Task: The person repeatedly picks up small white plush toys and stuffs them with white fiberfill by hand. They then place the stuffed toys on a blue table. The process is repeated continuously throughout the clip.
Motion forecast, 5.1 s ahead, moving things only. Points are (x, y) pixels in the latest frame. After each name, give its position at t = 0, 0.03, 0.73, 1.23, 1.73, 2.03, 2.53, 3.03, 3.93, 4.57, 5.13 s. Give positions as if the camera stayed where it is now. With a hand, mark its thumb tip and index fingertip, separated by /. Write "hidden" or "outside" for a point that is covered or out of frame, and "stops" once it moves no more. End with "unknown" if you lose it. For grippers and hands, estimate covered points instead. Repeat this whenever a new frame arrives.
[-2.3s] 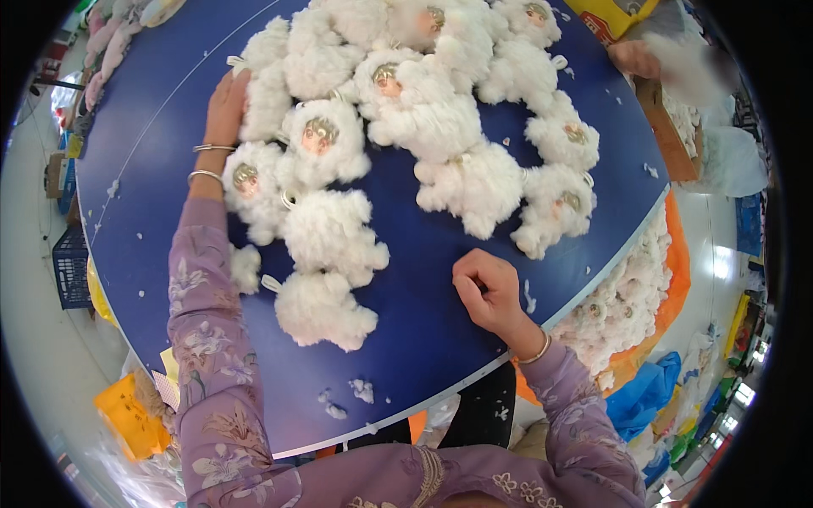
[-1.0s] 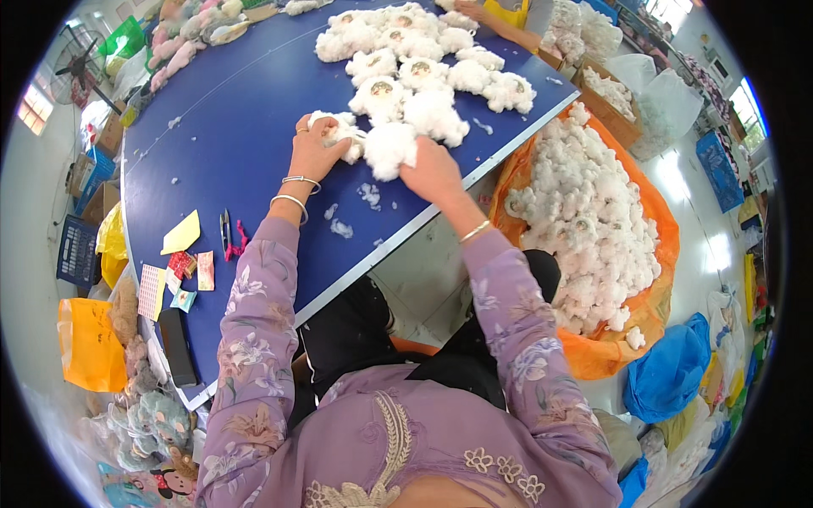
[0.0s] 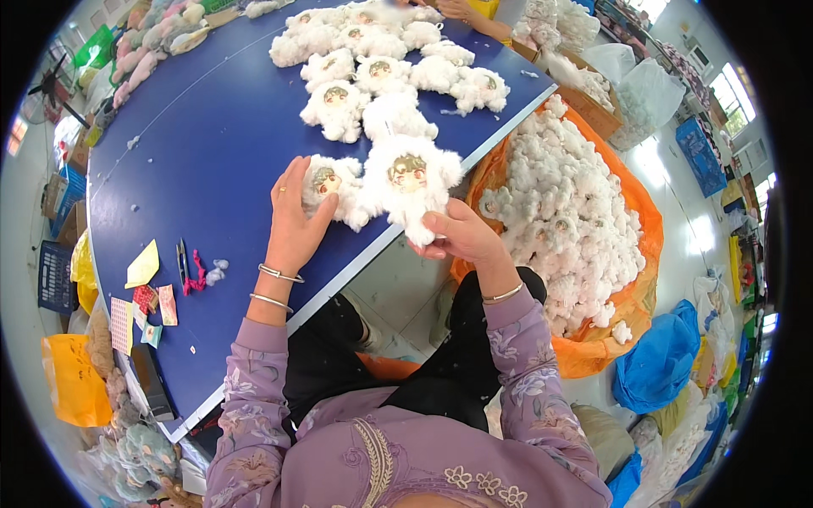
white plush doll: (335, 190) (334, 190) (350, 202) (359, 202) (640, 186) hidden hidden hidden hidden hidden hidden
white plush doll: (396, 117) (396, 117) (396, 117) (396, 117) (396, 117) (394, 123) (377, 155) (399, 172) (362, 165) hidden hidden
white plush doll: (335, 108) (335, 108) (335, 108) (335, 108) (335, 108) (335, 108) (335, 108) (335, 108) (335, 108) (335, 108) (309, 135)
left hand: (329, 204)/(305, 165) (329, 203)/(305, 164) (350, 208)/(319, 176) (318, 183)/(313, 174) (403, 147)/(394, 108) (391, 141)/(394, 109) (363, 173)/(371, 142) (376, 188)/(391, 151) (346, 155)/(339, 141) (377, 113)/(362, 81) (316, 135)/(317, 102)
right hand: (429, 208)/(408, 222) (425, 212)/(406, 224) (358, 221)/(369, 206) (355, 242)/(367, 239) (466, 164)/(461, 163) (449, 169)/(451, 162) (581, 159)/(614, 123) (394, 213)/(388, 211) (364, 202)/(364, 223) (471, 157)/(458, 153) (451, 176)/(446, 180)

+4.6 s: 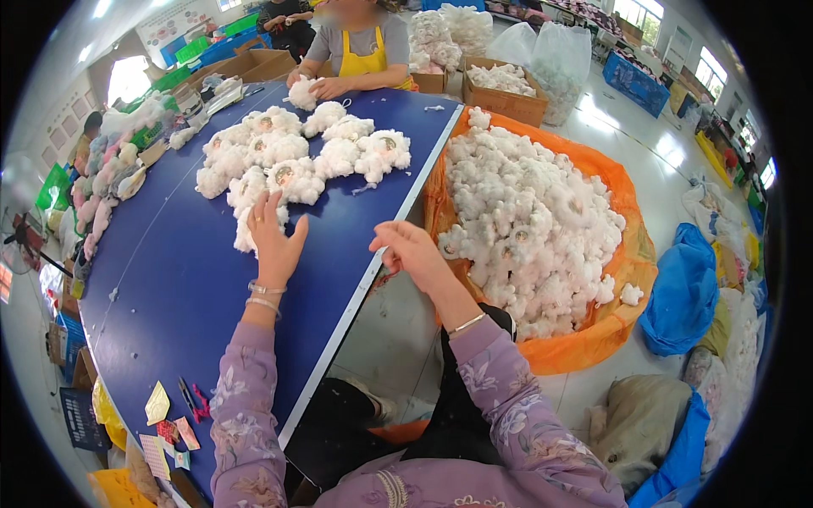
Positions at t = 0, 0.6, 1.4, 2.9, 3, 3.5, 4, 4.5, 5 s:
white plush doll: (250, 229) (256, 253) (343, 265) hidden hidden hidden hidden hidden hidden
white plush doll: (295, 180) (295, 180) (295, 180) (299, 242) (306, 246) (406, 117) hidden hidden hidden
white plush doll: (382, 154) (382, 154) (382, 154) (382, 154) (382, 154) (382, 154) (360, 174) (335, 242) (377, 239)
left hand: (298, 218)/(275, 193) (260, 253)/(249, 222) (309, 253)/(318, 247) (292, 234)/(287, 225) (301, 237)/(295, 228) (268, 233)/(289, 228) (296, 232)/(301, 226) (322, 246)/(313, 225) (312, 240)/(317, 233)
right hand: (389, 228)/(379, 228) (381, 252)/(381, 255) (348, 294)/(348, 299) (323, 266)/(327, 256) (320, 272)/(326, 272) (357, 178)/(348, 179) (373, 194)/(373, 159) (359, 263)/(363, 228) (426, 217)/(417, 218)

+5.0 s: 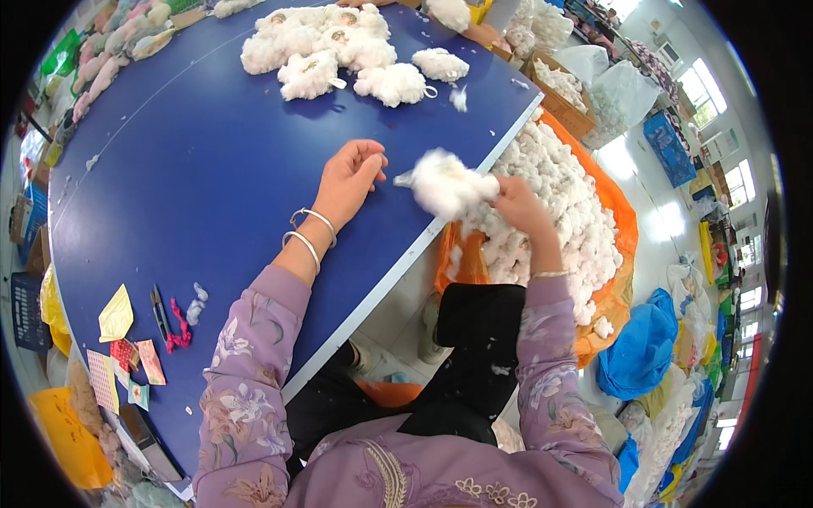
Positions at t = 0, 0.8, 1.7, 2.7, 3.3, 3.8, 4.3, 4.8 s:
white plush doll: (448, 185) (549, 114) hidden hidden hidden hidden hidden hidden
white plush doll: (391, 84) (391, 84) (380, 135) (383, 166) (390, 173) (539, 88) hidden hidden
white plush doll: (309, 75) (309, 75) (309, 75) (309, 75) (309, 75) (309, 75) (311, 75) (336, 96)
white plush doll: (367, 53) (367, 53) (367, 53) (367, 53) (367, 53) (367, 53) (367, 53) (364, 77)
left hand: (380, 160)/(384, 153) (373, 149)/(384, 147) (350, 149)/(337, 126) (354, 155)/(351, 126) (370, 155)/(374, 144) (346, 135)/(371, 142) (316, 95)/(292, 62) (338, 116)/(333, 80)
right hand: (504, 184)/(494, 181) (521, 162)/(520, 138) (380, 140)/(378, 139) (396, 162)/(406, 163) (422, 158)/(424, 168) (533, 121)/(514, 109) (369, 74)/(386, 54) (372, 88)/(373, 68)

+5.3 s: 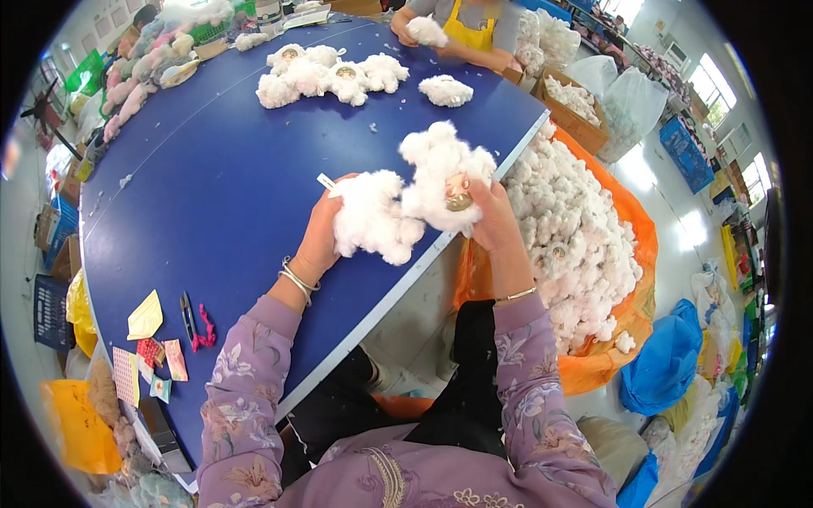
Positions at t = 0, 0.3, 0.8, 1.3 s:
white plush doll: (375, 216) (373, 247) (406, 228) (400, 188)
white plush doll: (445, 175) (462, 182) (637, 105) hidden
left hand: (341, 195)/(361, 174) (344, 220)/(364, 202) (377, 230)/(385, 196) (382, 209)/(376, 183)
right hand: (468, 179)/(454, 162) (466, 198)/(457, 165) (519, 167)/(481, 163) (418, 217)/(425, 190)

